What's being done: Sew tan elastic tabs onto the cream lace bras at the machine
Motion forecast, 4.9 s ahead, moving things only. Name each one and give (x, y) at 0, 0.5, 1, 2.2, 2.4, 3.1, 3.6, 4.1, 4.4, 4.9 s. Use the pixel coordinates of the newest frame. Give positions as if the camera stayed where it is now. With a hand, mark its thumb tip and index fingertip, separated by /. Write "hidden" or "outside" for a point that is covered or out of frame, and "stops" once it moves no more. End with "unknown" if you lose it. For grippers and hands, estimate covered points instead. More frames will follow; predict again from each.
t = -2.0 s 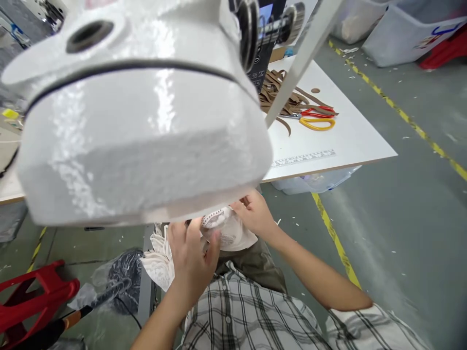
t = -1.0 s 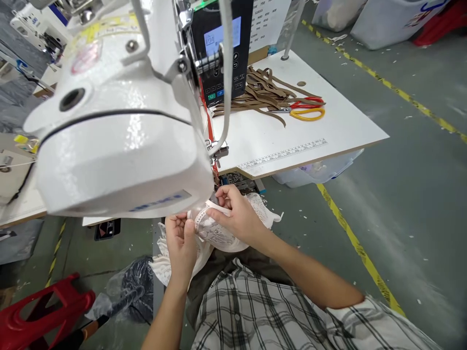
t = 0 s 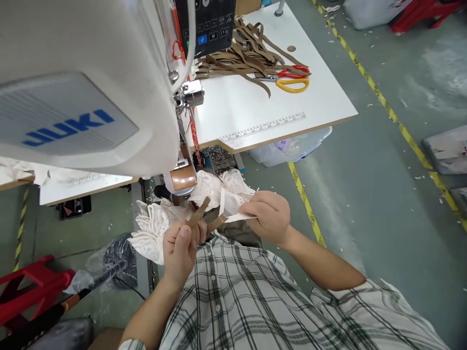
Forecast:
cream lace bra: (223, 199) (223, 201) (215, 230) (248, 204) (226, 189) (207, 199) (232, 187) stops
cream lace bra: hidden hidden hidden hidden hidden hidden (219, 268) (215, 217) (219, 217) (201, 207)
tan elastic strap: (200, 214) (195, 215) (181, 217) (266, 149) hidden hidden hidden hidden hidden hidden
tan elastic strap: hidden hidden hidden hidden hidden hidden hidden hidden (230, 101) (194, 172)
left hand: (185, 225)/(189, 248) (182, 229)/(185, 251) (162, 196)/(175, 202) (183, 206)/(183, 193) (183, 203)/(185, 191) (136, 259)/(138, 265) (194, 222)/(196, 226) (207, 206)/(209, 209) (212, 209)/(220, 196) (174, 195)/(177, 178)
right hand: (244, 202)/(239, 213) (239, 205)/(234, 217) (218, 258)/(202, 253) (287, 188)/(305, 145) (257, 166)/(267, 141) (199, 205)/(203, 191) (203, 267)/(223, 257) unknown

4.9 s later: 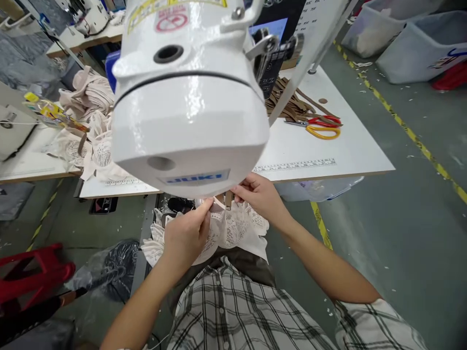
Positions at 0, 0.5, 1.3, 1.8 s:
cream lace bra: (230, 231) (216, 256) (216, 241) (215, 243)
left hand: (207, 214)/(211, 199) (209, 221)/(217, 212) (207, 211)/(214, 203) (208, 218)/(217, 215)
right hand: (229, 185)/(232, 188) (213, 176)/(226, 182) unknown

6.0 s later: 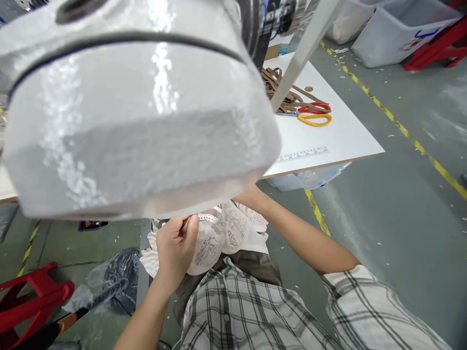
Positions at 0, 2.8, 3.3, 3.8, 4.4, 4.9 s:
cream lace bra: (219, 235) (225, 222) (219, 233) (209, 238) (204, 270) (210, 292)
tan elastic strap: hidden hidden hidden hidden (242, 333) outside
left hand: (194, 217)/(196, 212) (199, 218)/(192, 208) (191, 211)/(193, 213) (189, 212)/(189, 218) (184, 254)/(184, 268) (187, 277)/(190, 286)

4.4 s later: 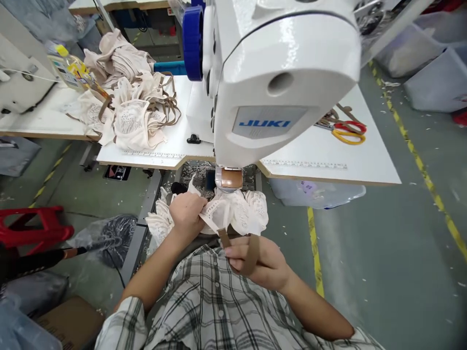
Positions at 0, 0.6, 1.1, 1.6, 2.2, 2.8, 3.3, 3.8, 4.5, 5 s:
cream lace bra: (225, 214) (230, 231) (232, 241) (214, 255) (208, 269) (262, 228) (276, 189) stops
cream lace bra: hidden hidden hidden hidden hidden hidden (250, 223) (241, 217) (249, 230) (240, 222)
tan elastic strap: (250, 253) (254, 279) (249, 293) (243, 307) (238, 228) hidden hidden hidden hidden hidden
tan elastic strap: hidden hidden hidden hidden hidden hidden hidden hidden (288, 175) (253, 199)
left hand: (209, 200)/(206, 211) (211, 214)/(209, 223) (211, 220)/(208, 229) (200, 230)/(198, 235) (200, 260)/(209, 256) (209, 189)/(199, 175) (242, 201)/(233, 212) (230, 188)/(223, 200) (242, 200)/(236, 211) (241, 204)/(234, 218)
right hand: (234, 265)/(224, 256) (235, 291)/(233, 306) unknown

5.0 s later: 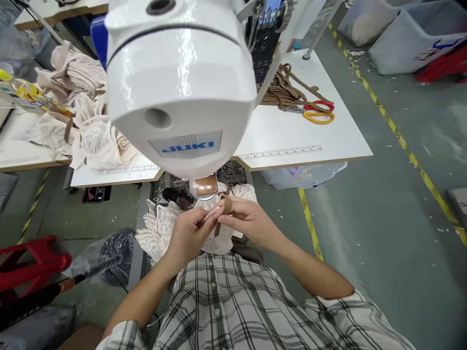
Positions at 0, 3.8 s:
cream lace bra: (217, 233) (216, 206)
left hand: (215, 215)/(211, 230) (197, 196)/(203, 189)
right hand: (221, 216)/(215, 221) (209, 158)/(208, 158)

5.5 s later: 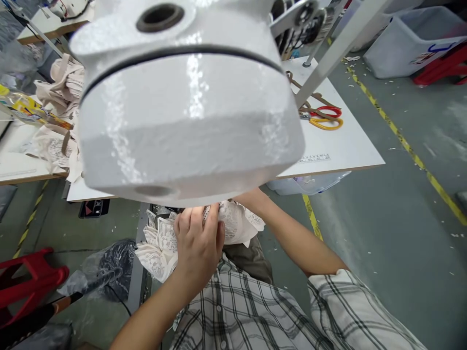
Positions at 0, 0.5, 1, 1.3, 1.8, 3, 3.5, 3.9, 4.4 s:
cream lace bra: (230, 224) (232, 222) (232, 221) (224, 223) (221, 225) (236, 233) stops
tan elastic strap: hidden hidden hidden hidden hidden (209, 230) (204, 255) (200, 263) (200, 261)
left hand: (218, 222)/(216, 201) (219, 222)/(217, 200) (218, 224)/(217, 204) (207, 220)/(198, 202) (195, 210)/(196, 205) (195, 247)/(200, 270) (183, 267)/(189, 294) (182, 267)/(187, 293) (183, 262)/(189, 290)

